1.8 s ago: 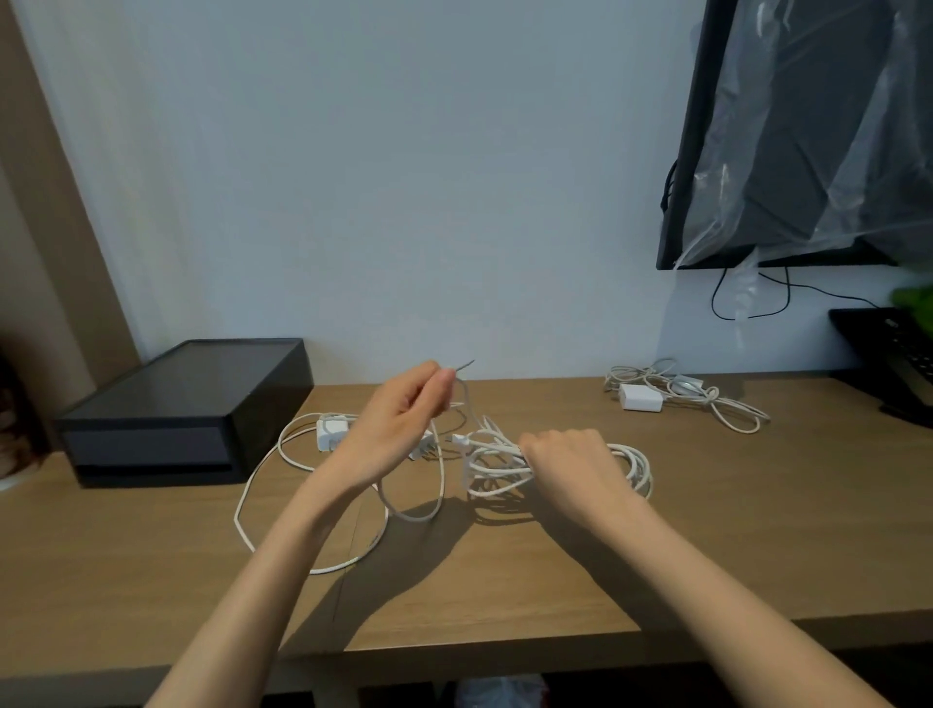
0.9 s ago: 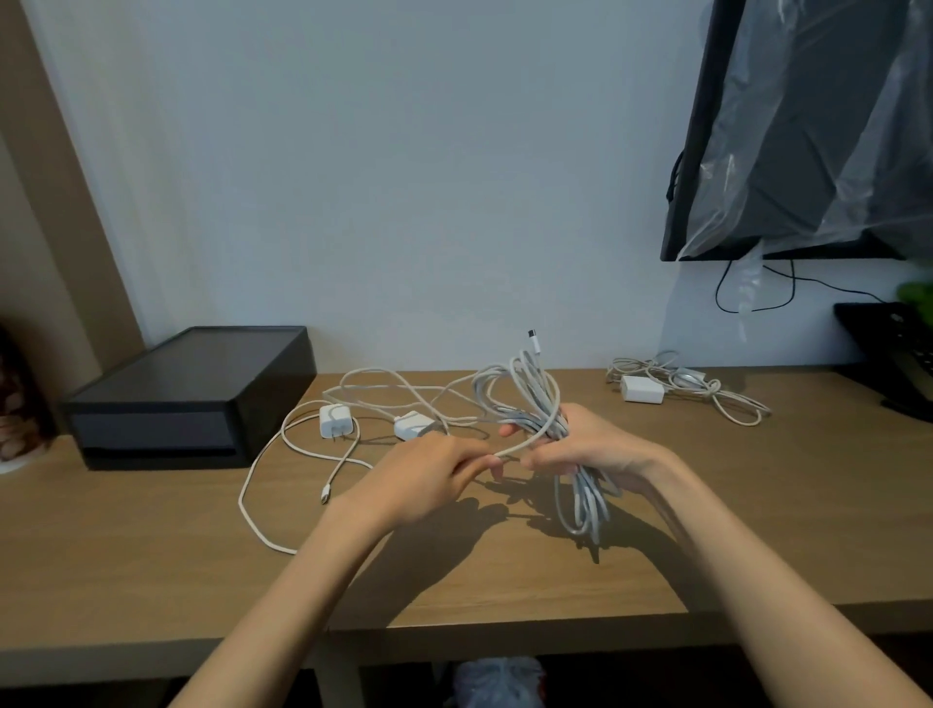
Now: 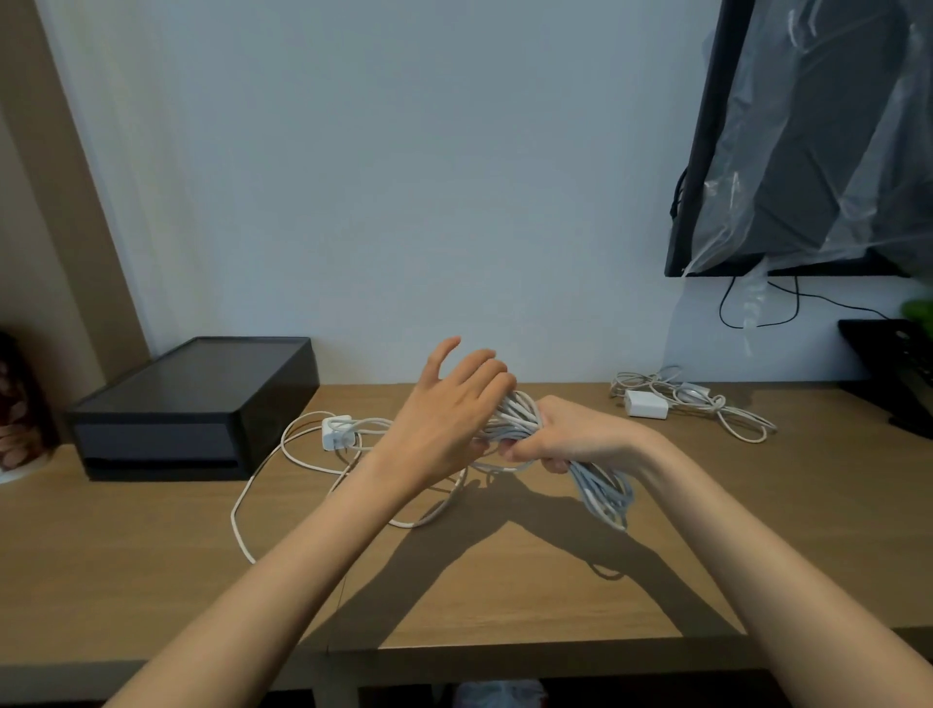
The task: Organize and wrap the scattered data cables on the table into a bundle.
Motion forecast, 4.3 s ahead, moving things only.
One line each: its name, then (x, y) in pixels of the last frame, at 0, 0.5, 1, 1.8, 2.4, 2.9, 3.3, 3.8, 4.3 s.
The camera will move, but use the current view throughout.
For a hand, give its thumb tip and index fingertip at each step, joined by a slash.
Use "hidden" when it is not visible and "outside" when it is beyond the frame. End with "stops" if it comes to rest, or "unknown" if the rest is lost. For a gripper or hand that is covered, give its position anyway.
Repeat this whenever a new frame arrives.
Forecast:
long white cable with charger plug: (542, 438) (530, 432) (478, 394) (500, 385) (584, 364) (601, 391) (570, 434) (542, 404) (546, 388)
left hand: (481, 447)/(495, 394) (484, 411)/(472, 395) (421, 378)/(412, 376) (450, 380)/(454, 375) (492, 367)/(469, 289) (432, 356)/(449, 386) (461, 345)/(478, 380) (491, 372)/(503, 400) (481, 376)/(495, 400)
right hand: (510, 455)/(514, 450) (495, 444)/(496, 444) (546, 367)/(522, 381) (473, 404)/(495, 337) (555, 337)/(547, 345) (557, 350)/(575, 391) (528, 377)/(547, 428) (497, 367)/(503, 390) (512, 356)/(528, 371)

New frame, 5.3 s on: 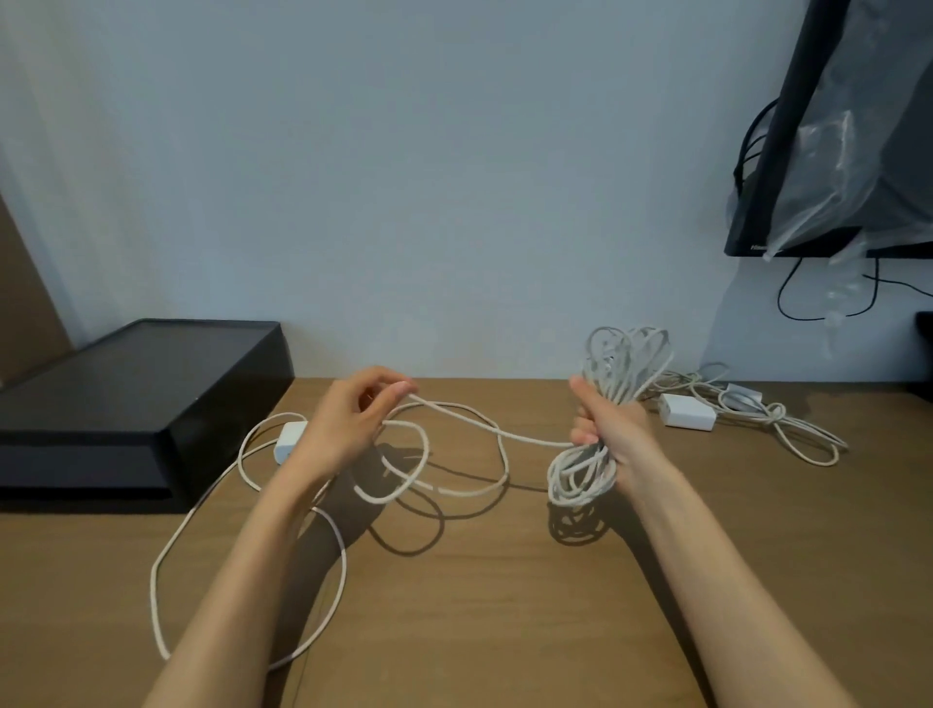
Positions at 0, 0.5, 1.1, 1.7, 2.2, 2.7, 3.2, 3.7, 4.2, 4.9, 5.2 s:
long white cable with charger plug: (606, 418) (614, 418) (544, 461) (621, 407) (579, 435) (552, 464) (594, 430) (547, 450) (544, 451) (607, 412) (620, 417)
left hand: (408, 384)/(421, 390) (422, 427)/(432, 443) (480, 415)/(477, 406) (410, 419)/(408, 420) (384, 376)/(408, 342) (412, 365)/(422, 366) (397, 372)/(423, 393) (458, 390)/(468, 405) (489, 419)/(489, 438) (503, 443)/(511, 460) (474, 452)/(460, 469)
right hand: (570, 383)/(583, 398) (596, 368)/(588, 397) (494, 422)/(487, 441) (588, 367)/(600, 391) (532, 407)/(543, 444) (496, 432)/(504, 460) (562, 378)/(560, 405) (510, 403)/(499, 406) (497, 405)/(485, 408) (591, 373)/(572, 398) (584, 370)/(597, 387)

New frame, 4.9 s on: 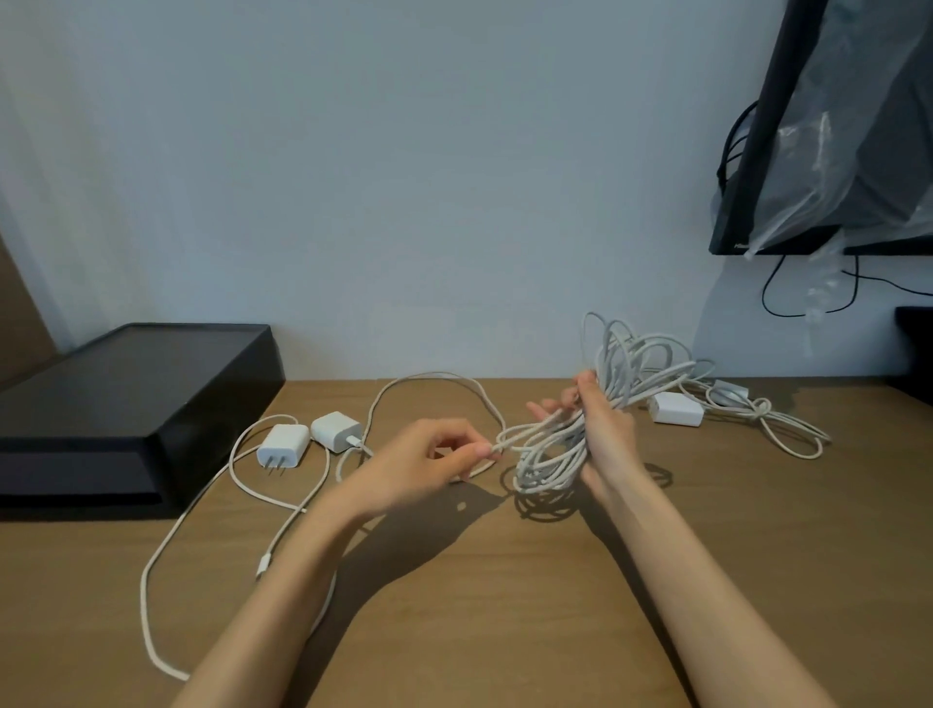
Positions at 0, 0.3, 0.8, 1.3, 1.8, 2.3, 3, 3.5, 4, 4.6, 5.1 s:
long white cable with charger plug: (595, 409) (608, 414) (607, 425) (593, 441) (555, 462) (559, 463) (558, 463) (601, 424) (546, 445) (607, 405) (602, 421)
left hand: (493, 442)/(501, 458) (464, 451)/(451, 468) (395, 411)/(392, 429) (403, 372)/(392, 385) (479, 442)/(454, 445) (451, 383)/(451, 394) (436, 370)/(452, 380) (379, 360)/(395, 368) (489, 428)/(491, 434) (459, 412)/(467, 434) (366, 373)/(355, 378)
right hand: (579, 371)/(561, 396) (572, 368)/(585, 385) (573, 364)/(599, 415) (541, 399)/(572, 419) (494, 429)/(483, 442) (503, 465)/(509, 443) (493, 424)/(516, 455) (569, 362)/(573, 393) (501, 397)/(491, 408) (589, 360)/(585, 389) (563, 370)/(565, 401)

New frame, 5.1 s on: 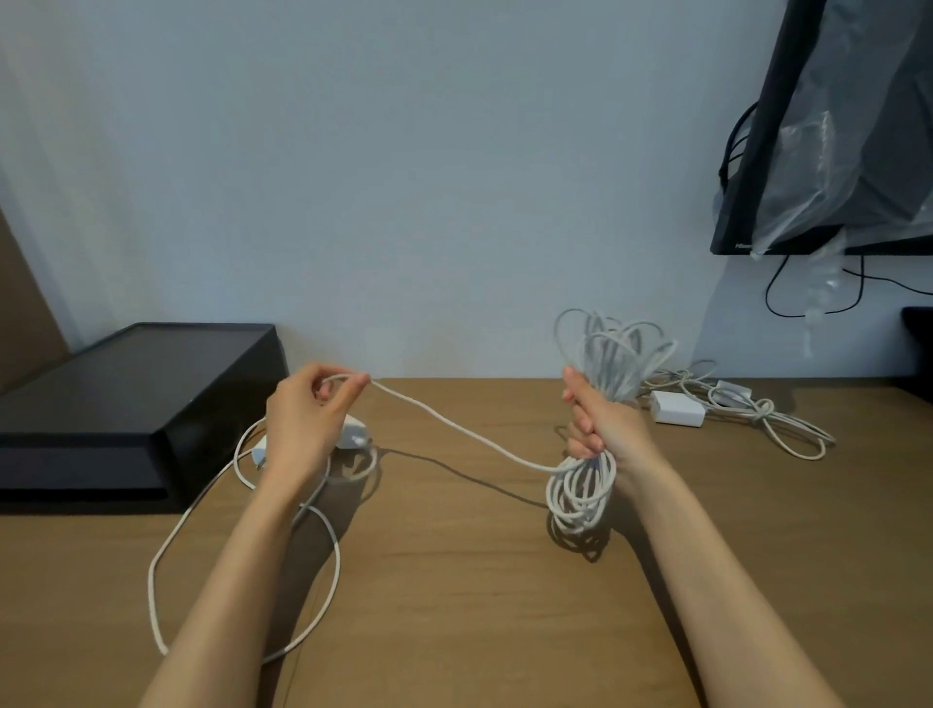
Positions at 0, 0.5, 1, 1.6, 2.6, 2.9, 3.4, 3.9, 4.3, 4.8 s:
long white cable with charger plug: (601, 420) (558, 446) (511, 463) (518, 472) (617, 410) (536, 439) (531, 444) (541, 413) (542, 385) (517, 457)
left hand: (366, 372)/(356, 377) (448, 404)/(440, 414) (461, 404)/(466, 412) (432, 365)/(428, 376) (395, 368)/(413, 392) (457, 393)/(466, 422) (493, 433)/(501, 465) (473, 436)/(491, 434) (432, 409)/(452, 319) (438, 479)/(442, 396)
right hand: (562, 370)/(564, 401) (509, 399)/(511, 415) (467, 414)/(454, 432) (451, 442)/(488, 481) (588, 343)/(593, 389) (494, 389)/(508, 426) (483, 405)/(474, 417) (496, 366)/(508, 392) (492, 372)/(516, 388) (454, 477)/(492, 470)

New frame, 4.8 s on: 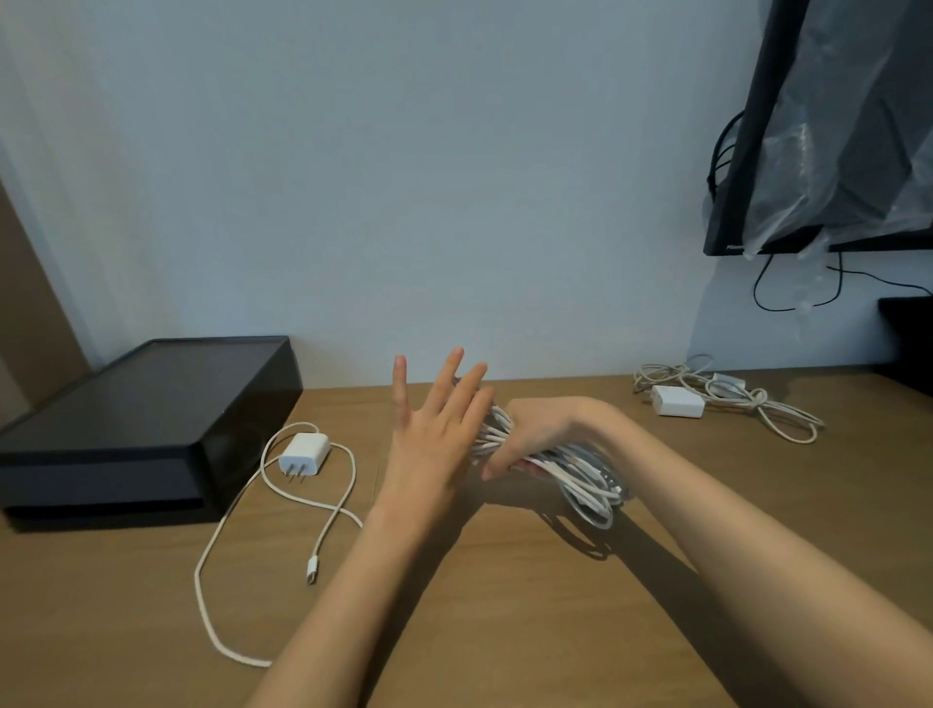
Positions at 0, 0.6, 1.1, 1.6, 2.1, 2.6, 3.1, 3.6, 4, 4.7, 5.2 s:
long white cable with charger plug: (536, 453) (513, 454) (568, 411) (558, 415) (566, 415) (582, 396) (592, 387) (629, 365) (667, 347) (676, 341) (627, 363)
left hand: (461, 478)/(462, 398) (446, 463)/(444, 446) (462, 388)/(452, 351) (475, 380)/(477, 357) (491, 410)/(486, 383) (485, 400)/(487, 394) (475, 389)/(477, 388) (435, 370)/(443, 380) (452, 394)/(453, 398) (488, 411)/(503, 429) (403, 356)/(425, 371)
right hand: (480, 474)/(515, 465) (514, 490)/(510, 469) (524, 424)/(540, 439) (520, 435)/(540, 449) (529, 428)/(543, 443) (539, 400)/(551, 414) (562, 392)/(565, 400) (584, 360)/(563, 372) (622, 327)/(600, 320) (640, 317)/(618, 305) (584, 363)/(588, 392)

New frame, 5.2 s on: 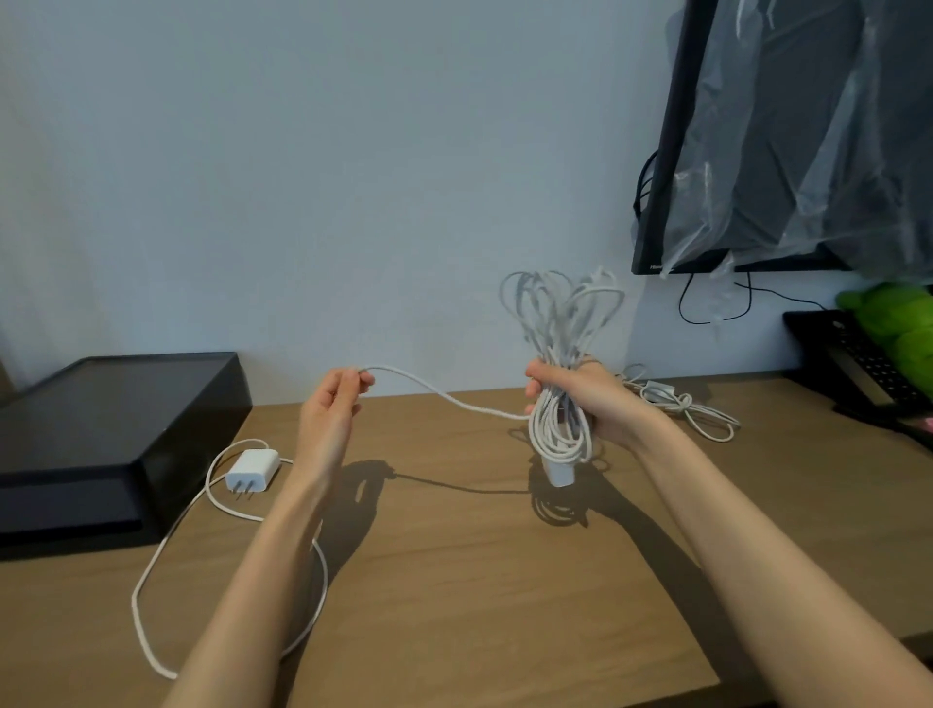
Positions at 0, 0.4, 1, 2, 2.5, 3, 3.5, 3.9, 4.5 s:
long white cable with charger plug: (561, 371) (539, 353) (521, 363) (456, 464) (490, 364) (473, 393) (464, 403) (468, 422) (451, 432)
left hand: (352, 368)/(374, 381) (452, 439)/(410, 464) (458, 422)/(450, 438) (409, 401)/(416, 417) (419, 400)/(433, 396) (465, 418)/(463, 404) (441, 403)/(447, 416) (429, 416)/(433, 426) (410, 435)/(398, 440)
right hand: (525, 372)/(528, 399) (516, 353)/(511, 350) (498, 364)/(510, 375) (444, 462)/(473, 460) (501, 373)/(507, 362) (482, 394)/(492, 373) (454, 408)/(472, 384) (454, 437)/(461, 433) (443, 438)/(450, 441)

